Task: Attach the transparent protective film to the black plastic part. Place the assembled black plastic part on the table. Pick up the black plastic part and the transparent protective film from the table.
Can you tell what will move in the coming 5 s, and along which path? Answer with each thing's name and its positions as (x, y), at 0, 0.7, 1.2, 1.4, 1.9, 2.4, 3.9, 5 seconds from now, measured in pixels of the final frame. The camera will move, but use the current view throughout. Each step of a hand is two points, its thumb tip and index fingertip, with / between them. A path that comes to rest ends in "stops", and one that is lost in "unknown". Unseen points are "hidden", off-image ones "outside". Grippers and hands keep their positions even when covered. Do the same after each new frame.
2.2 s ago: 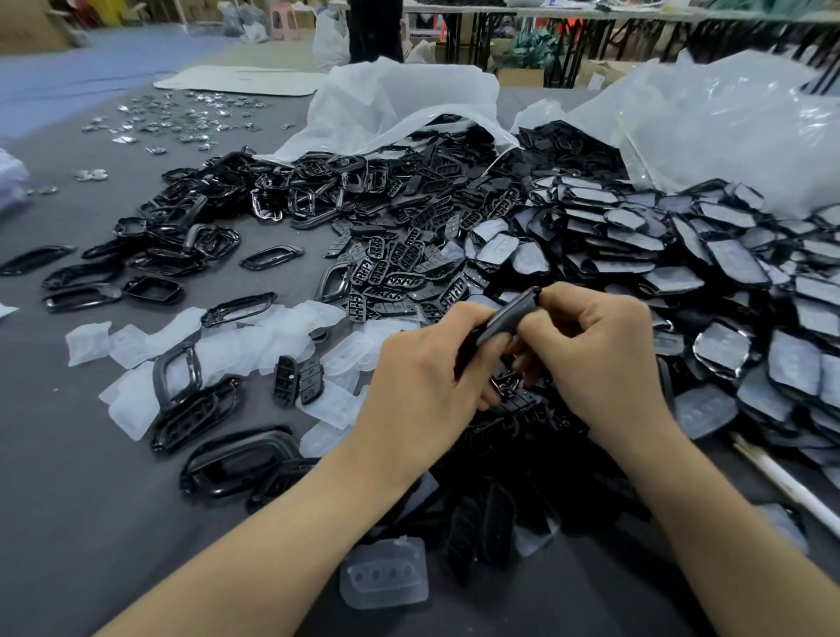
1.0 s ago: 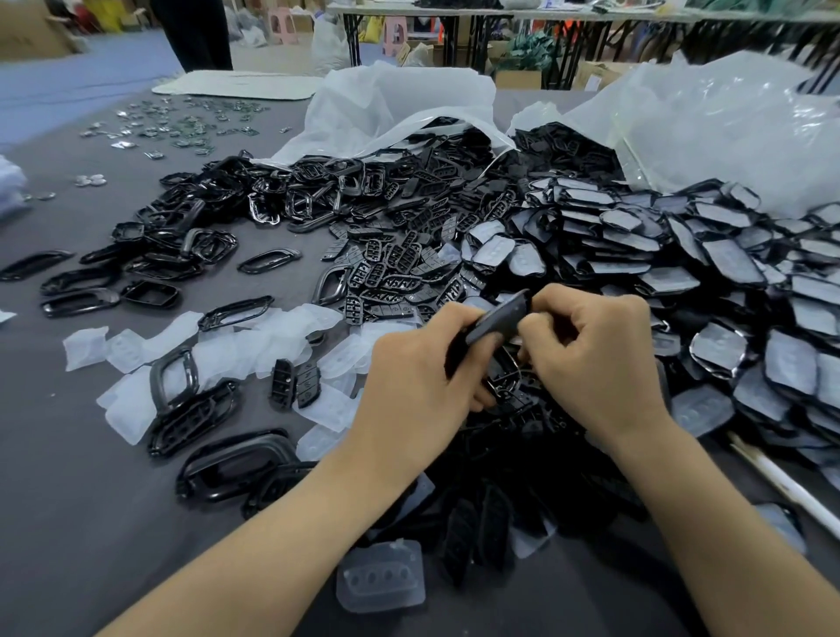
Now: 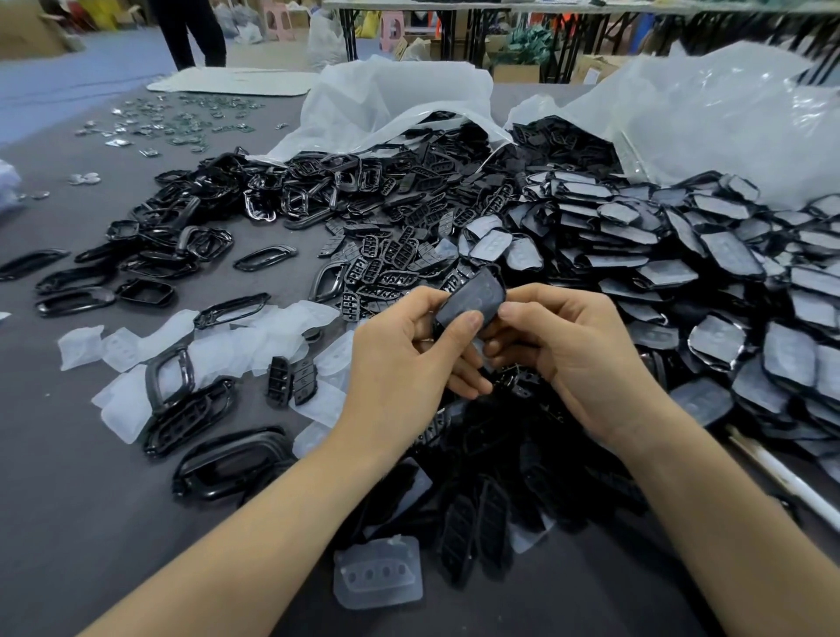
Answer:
black key fob shell with translucent film: (470, 302) (476, 316) outside hidden hidden hidden hidden hidden
black plastic button insert: hidden hidden hidden hidden hidden (437, 339) (445, 341) (445, 288)
left hand: (475, 316)/(478, 318) (481, 335)/(483, 336) (472, 321)/(481, 261) (456, 317)/(460, 277) (452, 338)/(455, 317) (410, 293)/(424, 283) (331, 214)/(333, 223) (402, 272)/(415, 252)
right hand: (496, 308)/(481, 316) (480, 315)/(489, 325) outside outside (576, 256)/(571, 264) (412, 349)/(403, 266) (423, 331)/(422, 308) (434, 305)/(432, 257)

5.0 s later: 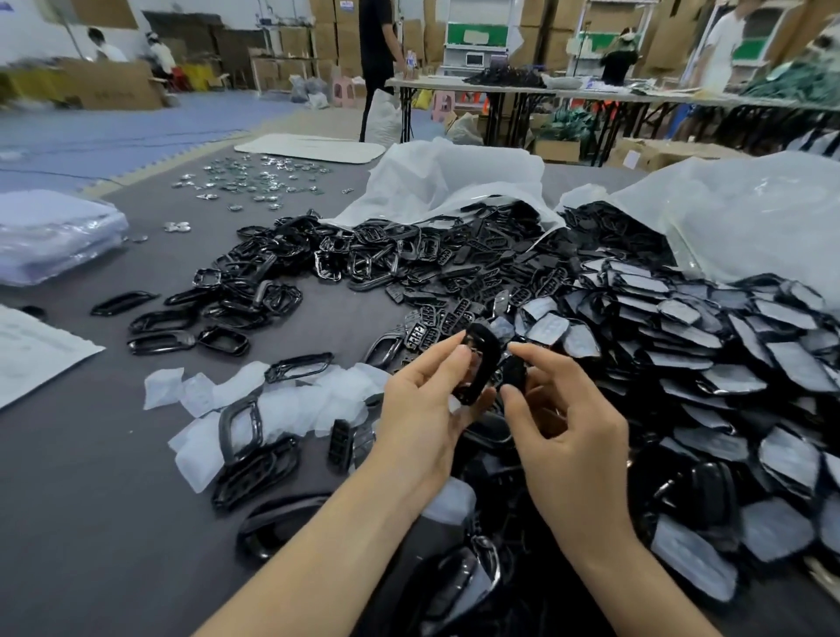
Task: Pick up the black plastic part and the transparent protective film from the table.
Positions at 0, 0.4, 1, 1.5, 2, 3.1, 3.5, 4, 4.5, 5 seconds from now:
glossy black plastic frame: (476, 363) (494, 373) (489, 371) (497, 342) (499, 359) (506, 372) (511, 378) (514, 377) (522, 375) (524, 376)
black plastic button insert: (512, 374) (515, 366) (543, 365) (540, 366) (537, 361) (525, 396) (513, 387) (514, 385) (522, 380) (523, 382)
left hand: (467, 351)/(482, 334) (501, 367)/(514, 353) (471, 377)/(499, 357) (487, 354)/(497, 335) (505, 385)/(509, 338) (493, 404)/(515, 345) (494, 408)/(526, 350) (499, 395)/(527, 345) (513, 392)/(520, 368) (504, 380)/(516, 372)
right hand: (498, 388)/(502, 345) (507, 382)/(520, 366) (535, 366)/(542, 362) (547, 363)/(553, 348) (559, 361)/(557, 356) (542, 374)/(543, 367) (519, 391)/(522, 344) (523, 384)/(535, 344) (527, 378)/(529, 365) (527, 375)/(539, 359)

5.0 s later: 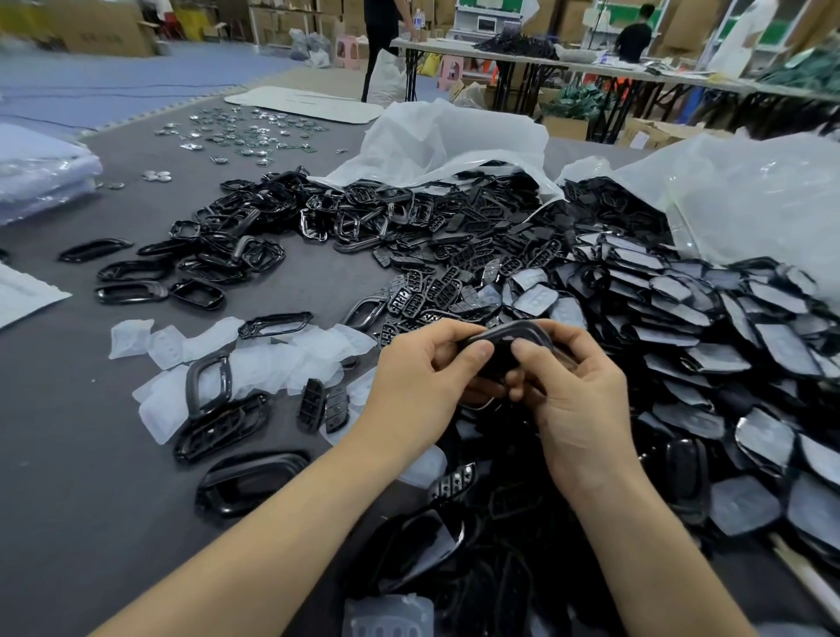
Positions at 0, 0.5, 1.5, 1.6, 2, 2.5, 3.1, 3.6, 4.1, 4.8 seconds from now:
glossy black plastic frame: (507, 344) (507, 339) (498, 343) (499, 343) (506, 331) (500, 337) (496, 342) (489, 345) (497, 348) (498, 336)
black plastic button insert: (505, 349) (507, 343) (498, 346) (499, 346) (506, 334) (500, 338) (496, 343) (487, 345) (496, 349) (502, 336)
left hand: (486, 347)/(498, 338) (498, 355)/(501, 351) (496, 356)/(502, 349) (498, 352)/(503, 344) (494, 342)/(503, 324) (486, 339)/(497, 334) (483, 337)/(496, 336) (467, 314)/(488, 335) (481, 328)/(493, 331) (460, 331)/(476, 330)
right hand: (510, 344)/(524, 327) (522, 333)/(536, 328) (510, 339)/(505, 332) (509, 338)/(507, 335) (531, 334)/(526, 332) (533, 335)/(526, 343) (522, 340)/(522, 348) (499, 342)/(489, 350) (495, 353)/(499, 348) (526, 330)/(512, 340)

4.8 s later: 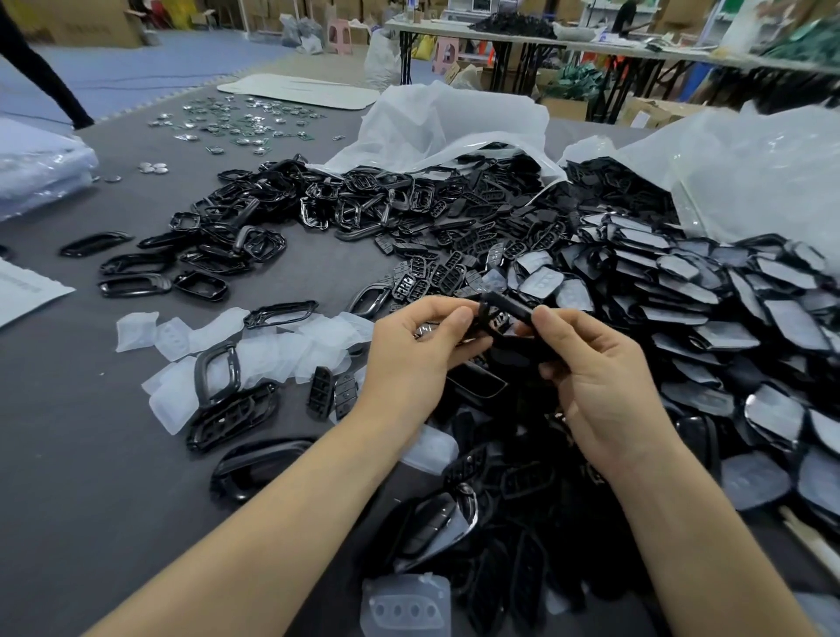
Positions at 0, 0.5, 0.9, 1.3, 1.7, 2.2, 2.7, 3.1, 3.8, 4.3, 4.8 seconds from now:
glossy black plastic frame: (505, 319) (500, 314) (489, 320) (485, 323) (484, 326) (477, 324) (477, 329) (480, 333) (480, 327) (479, 331) (485, 317)
black plastic button insert: (509, 319) (499, 316) (488, 321) (484, 325) (483, 324) (476, 322) (475, 328) (483, 333) (479, 327) (478, 331) (485, 317)
left hand: (466, 315)/(483, 314) (478, 330)/(502, 301) (484, 324)/(482, 317) (486, 325)/(487, 323) (484, 325)/(485, 333) (478, 322)/(472, 328) (489, 325)/(473, 330) (490, 336)/(478, 338) (484, 323)/(490, 316) (486, 319)/(486, 295) (475, 299)/(500, 305)
right hand: (534, 312)/(520, 323) (511, 322)/(507, 331) (494, 331)/(500, 342) (494, 329)/(496, 342) (494, 333)/(497, 345) (486, 334)/(484, 345) (493, 333)/(485, 344) (497, 333)/(494, 344) (494, 334)/(489, 343) (491, 339)/(491, 352) (497, 338)/(488, 325)

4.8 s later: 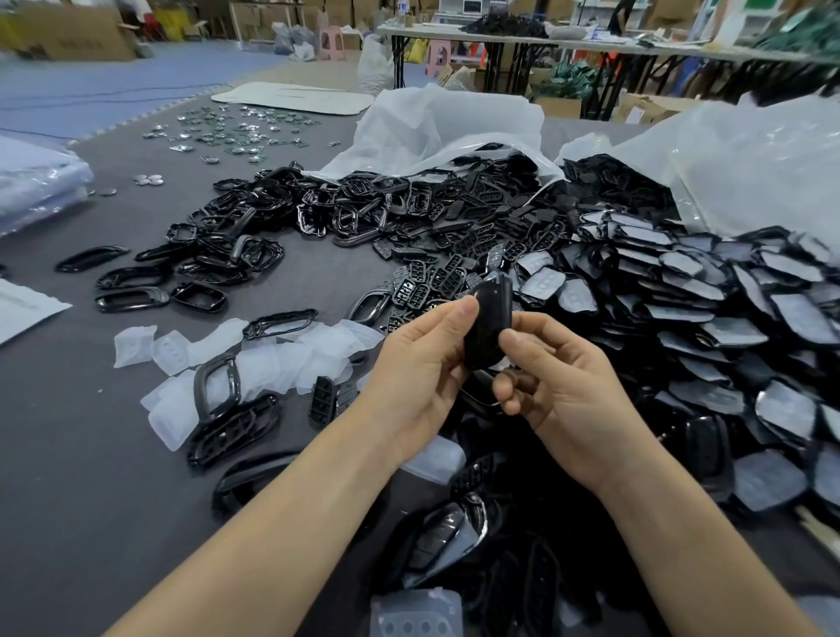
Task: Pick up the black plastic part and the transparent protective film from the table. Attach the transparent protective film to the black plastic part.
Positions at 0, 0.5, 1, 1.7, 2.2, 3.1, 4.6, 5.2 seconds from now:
glossy black plastic frame: (488, 322) (505, 316) (522, 360) (360, 267) (416, 309) (475, 342) (411, 311) (486, 326)
black plastic button insert: (488, 322) (505, 316) (522, 360) (360, 267) (416, 309) hidden (411, 311) (486, 328)
translucent protective film: hidden hidden hidden (405, 448) (490, 369) (505, 368) (570, 338) (543, 359)
left hand: (477, 304)/(503, 308) (493, 305)/(522, 307) (513, 367)/(554, 347) (362, 268)/(372, 238) (417, 308)/(434, 292) (499, 336)/(516, 335) (411, 308)/(440, 293) (474, 327)/(507, 281)
right hand: (501, 343)/(492, 330) (511, 323)/(503, 312) (509, 375)/(501, 352) (398, 447)/(395, 427) (488, 355)/(496, 354) (521, 334)/(539, 358) (592, 308)/(588, 309) (553, 325)/(533, 332)

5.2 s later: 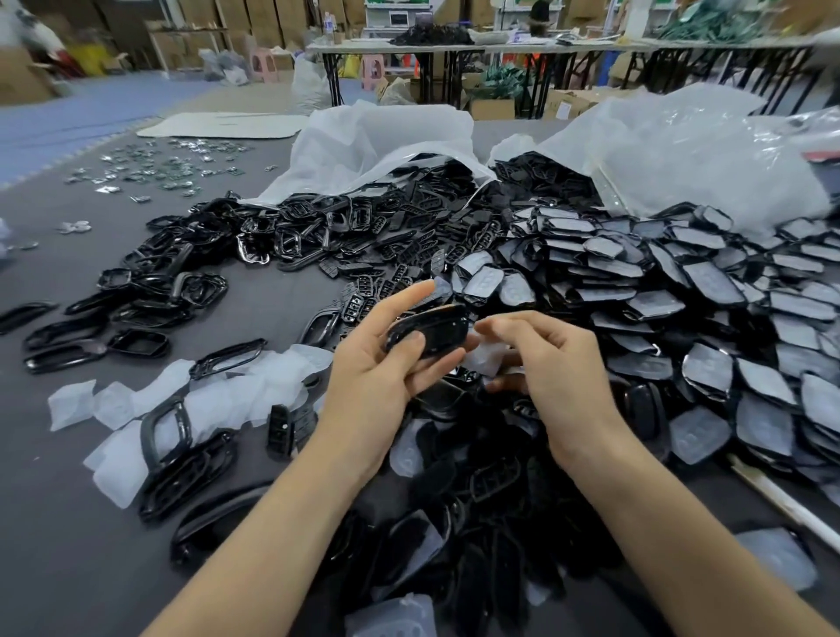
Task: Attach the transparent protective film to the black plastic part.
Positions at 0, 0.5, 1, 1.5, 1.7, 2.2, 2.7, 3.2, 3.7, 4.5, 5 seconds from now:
glossy black plastic frame: (428, 332) (461, 352) (463, 354) (447, 351) (448, 348) (448, 347) (446, 346) (444, 347) (445, 345) (445, 346) (449, 350)
black plastic button insert: (428, 334) (461, 352) (463, 354) (450, 351) (450, 348) (451, 347) (448, 346) (447, 346) (447, 345) hidden hidden
translucent protective film: (486, 356) (492, 375) (495, 356) (499, 335) (512, 286) (501, 296) (495, 306) (498, 306) (499, 333) (451, 351) (463, 358)
left hand: (418, 334)/(440, 286) (453, 360)/(465, 343) (454, 363)/(472, 344) (437, 350)/(448, 338) (435, 347)/(448, 338) (439, 346)/(453, 331) (438, 345)/(451, 332) (437, 346)/(451, 331) (435, 344)/(448, 331) (460, 341)/(458, 326) (467, 342)/(464, 324)
right hand: (491, 322)/(471, 331) (472, 334)/(481, 349) (467, 338)/(479, 348) (534, 320)/(492, 311) (502, 293)/(500, 297) (493, 302)/(492, 307) (502, 297)/(498, 289) (492, 310)/(512, 312) (484, 321)/(490, 314) (460, 337)/(470, 332) (464, 334)/(467, 331)

